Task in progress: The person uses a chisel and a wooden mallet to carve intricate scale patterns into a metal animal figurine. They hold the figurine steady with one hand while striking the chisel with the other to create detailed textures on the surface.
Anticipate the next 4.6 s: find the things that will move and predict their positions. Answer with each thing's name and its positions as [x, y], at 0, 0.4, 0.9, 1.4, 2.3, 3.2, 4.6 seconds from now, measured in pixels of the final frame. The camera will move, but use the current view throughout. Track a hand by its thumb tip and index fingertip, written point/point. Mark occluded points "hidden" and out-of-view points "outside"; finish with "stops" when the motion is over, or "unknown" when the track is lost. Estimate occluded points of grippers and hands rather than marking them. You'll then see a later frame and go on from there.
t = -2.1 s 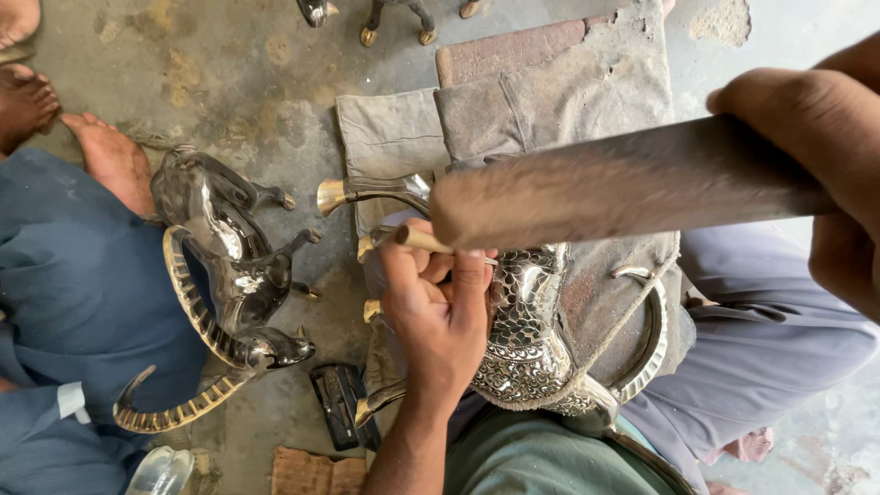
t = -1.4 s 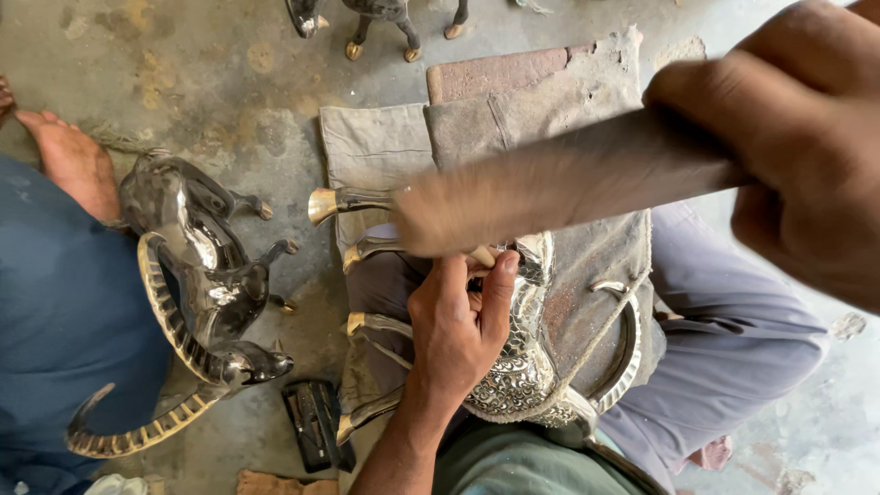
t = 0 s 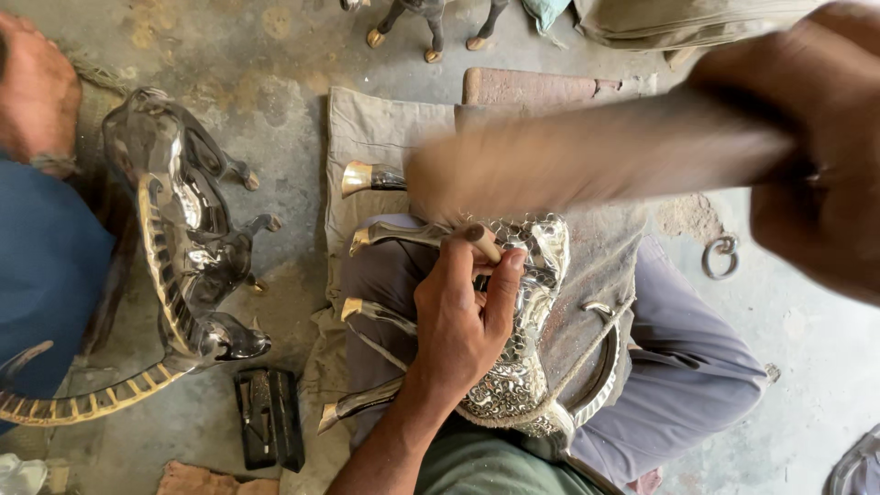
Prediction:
flat wooden mallet: [633, 148] [643, 130] [697, 48] [603, 142] [636, 236] [642, 237] [594, 220]
small chisel: [487, 246] [487, 239] [482, 237] [472, 241] [415, 283] [472, 281] [479, 274]
left hand: [519, 254]/[499, 249] [516, 249]/[492, 231] [509, 248]/[488, 227] [502, 247]/[486, 236] [442, 286]/[419, 270] [518, 285]/[482, 275] [517, 275]/[483, 262]
right hand: [782, 165]/[694, 115] [747, 148]/[685, 91] [737, 139]/[671, 97] [721, 149]/[659, 98] [705, 244]/[680, 217] [685, 296]/[694, 239] [709, 223]/[679, 160]

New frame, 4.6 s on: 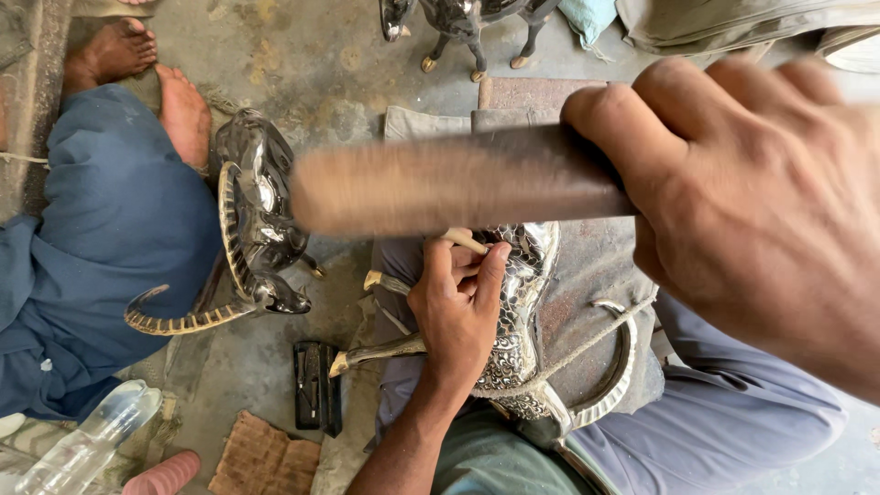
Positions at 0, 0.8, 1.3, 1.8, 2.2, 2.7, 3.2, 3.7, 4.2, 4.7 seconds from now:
flat wooden mallet: [529, 176] [561, 183] [552, 177] [497, 85] [615, 175] [586, 183] [568, 186] [579, 184] [563, 187] [567, 185]
small chisel: [470, 243] [476, 241] [472, 237] [460, 230] [460, 243] [476, 247] [483, 251] [477, 242] [488, 252] [487, 249]
left hand: [503, 246]/[476, 234] [504, 248]/[479, 234] [503, 249]/[481, 234] [498, 243]/[473, 234] [499, 254]/[473, 238] [509, 255]/[485, 246] [508, 254]/[491, 248] [509, 255]/[488, 257] [511, 253]/[493, 255] [511, 252]/[494, 252]
right hand: [634, 178]/[597, 119] [642, 169]/[631, 141] [628, 152]/[628, 116] [637, 158]/[581, 88] [705, 183]/[671, 136] [650, 175]/[634, 94] [642, 185]/[627, 126] [689, 187]/[642, 119] [695, 199]/[647, 145] [682, 194]/[644, 135]

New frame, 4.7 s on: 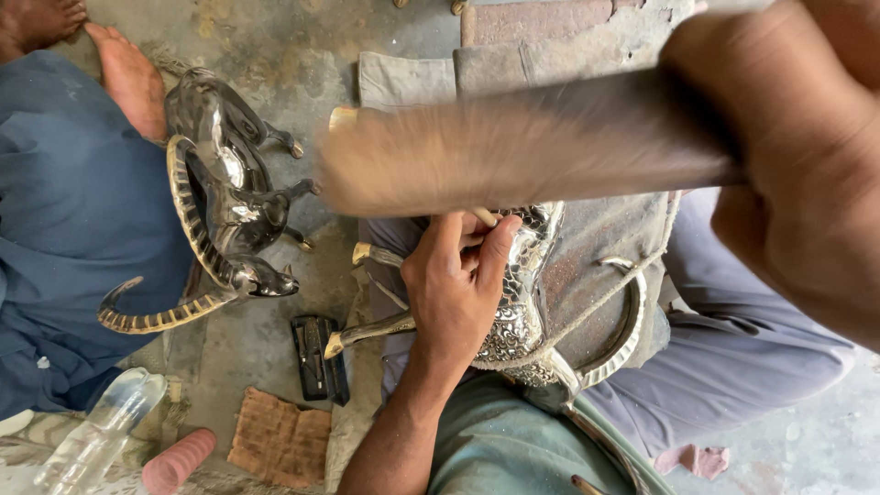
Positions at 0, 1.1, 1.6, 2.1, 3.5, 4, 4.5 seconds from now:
flat wooden mallet: [577, 140] [633, 138] [619, 121] [632, 129] [670, 157] [674, 134] [680, 155]
small chisel: [485, 217] [469, 216] [478, 211] [485, 209] [500, 214] [496, 188] [508, 213]
left hand: [513, 220]/[493, 220] [506, 231]/[482, 212] [517, 227]/[494, 229] [518, 225]/[495, 224] [526, 223]/[501, 217] [523, 213]/[504, 198] [529, 237]/[510, 211]
right hand: [720, 142]/[677, 69] [725, 132]/[697, 100] [742, 110]/[684, 55] [748, 142]/[687, 47] [794, 174]/[757, 125] [800, 145]/[747, 84] [764, 169]/[733, 132]

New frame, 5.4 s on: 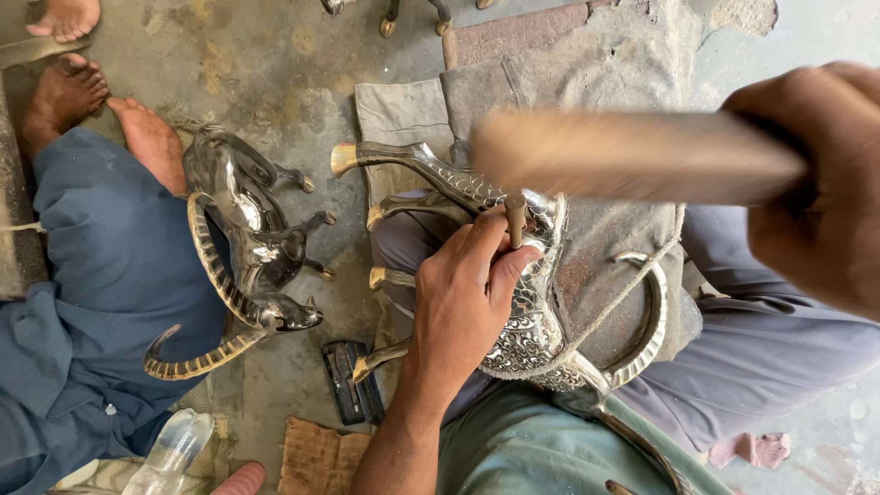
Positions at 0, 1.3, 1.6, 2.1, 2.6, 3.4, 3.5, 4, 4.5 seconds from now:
flat wooden mallet: [674, 157] [680, 150] [660, 141] [643, 175] [634, 131] [654, 178] [658, 197] [662, 193] [690, 165]
small chisel: [516, 220] [517, 209] [513, 218] [507, 236] [493, 245] [502, 247] [502, 261] [504, 244] [507, 238]
left hand: [537, 248]/[515, 224] [536, 238]/[515, 212] [536, 244]/[513, 229] [532, 255]/[508, 252] [523, 259]/[501, 263] [526, 262]/[500, 257] [524, 261]/[503, 257] [527, 261]/[506, 247] [525, 251]/[508, 233]
right hand: [773, 180]/[744, 117] [768, 171]/[735, 126] [734, 169]/[717, 110] [732, 176]/[704, 133] [732, 171]/[690, 107] [756, 192]/[706, 152] [765, 197]/[727, 146] [791, 208]/[746, 165] [796, 195]/[736, 151]

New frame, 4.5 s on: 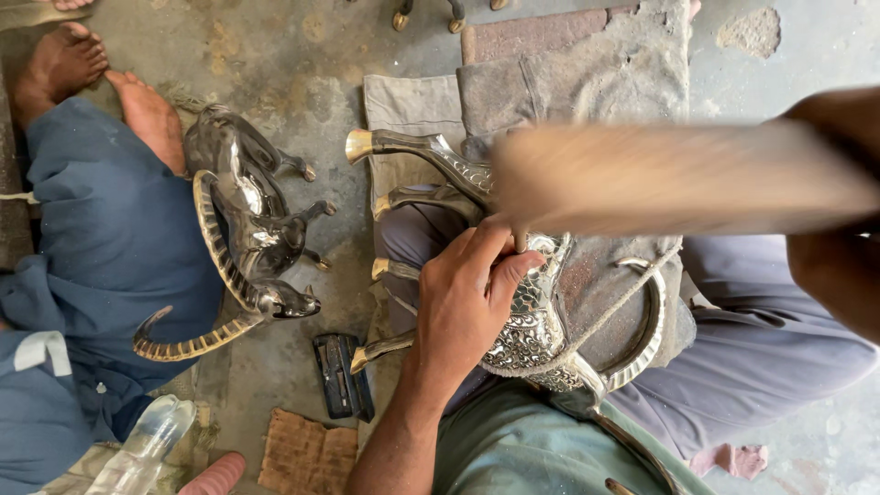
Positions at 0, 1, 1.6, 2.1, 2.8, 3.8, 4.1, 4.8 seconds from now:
flat wooden mallet: [701, 179] [681, 184] [794, 96] [797, 123] [744, 180] [633, 233] [665, 211] [698, 230]
small chisel: [520, 239] [517, 252] [527, 248] [531, 249] [539, 248] [533, 256] [542, 247] [526, 252]
left hand: [537, 253]/[520, 234] [534, 268]/[518, 244] [538, 270]/[525, 241] [540, 276]/[527, 242] [543, 275]/[539, 232] [536, 280]/[533, 240] [539, 276]/[540, 238] [530, 279]/[530, 237]
right hand: [803, 214]/[747, 168] [783, 184]/[737, 142] [749, 198]/[758, 138] [758, 209]/[754, 177] [817, 210]/[776, 176] [646, 290]/[689, 256] [642, 288]/[695, 245] [672, 312]/[717, 280]

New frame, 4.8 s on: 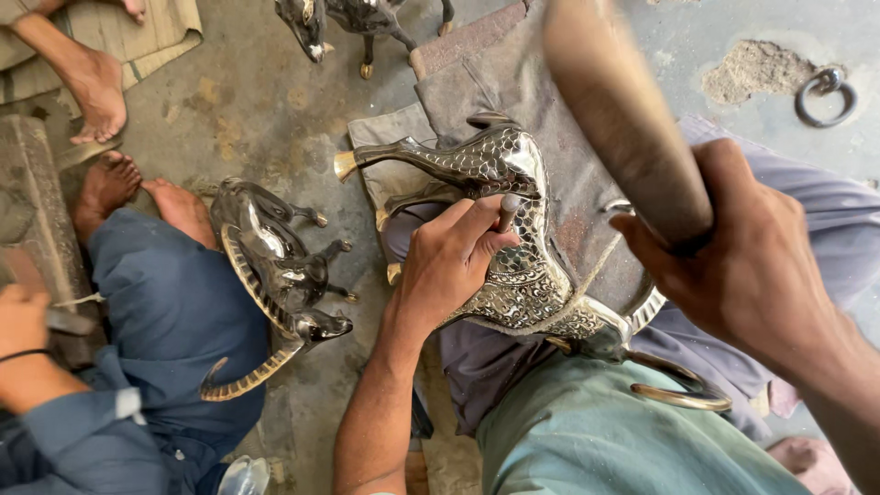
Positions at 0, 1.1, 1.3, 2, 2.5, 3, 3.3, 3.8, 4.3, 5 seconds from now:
flat wooden mallet: [643, 144] [608, 214] [611, 215] [605, 185] [651, 213] [606, 164] [594, 188] [619, 154] [604, 177] [616, 195]
small chisel: [506, 213] [500, 218] [501, 217] [483, 218] [423, 232] [469, 235] [474, 241] stops
left hand: [517, 236]/[506, 199] [515, 232]/[505, 207] [516, 231]/[508, 203] [506, 233]/[490, 211] [456, 243]/[438, 227] [495, 243]/[478, 230] [494, 245]/[481, 231] [495, 244]/[479, 230] [495, 246]/[482, 232] [496, 242]/[492, 225]
right hand: [648, 224]/[677, 183] [662, 239]/[665, 205] [670, 246]/[669, 212] [643, 232]/[664, 179] [644, 272]/[670, 198] [657, 166]/[616, 127] [685, 188]/[632, 100] [683, 175]/[643, 101] [680, 191]/[657, 110] [698, 180]/[643, 136]

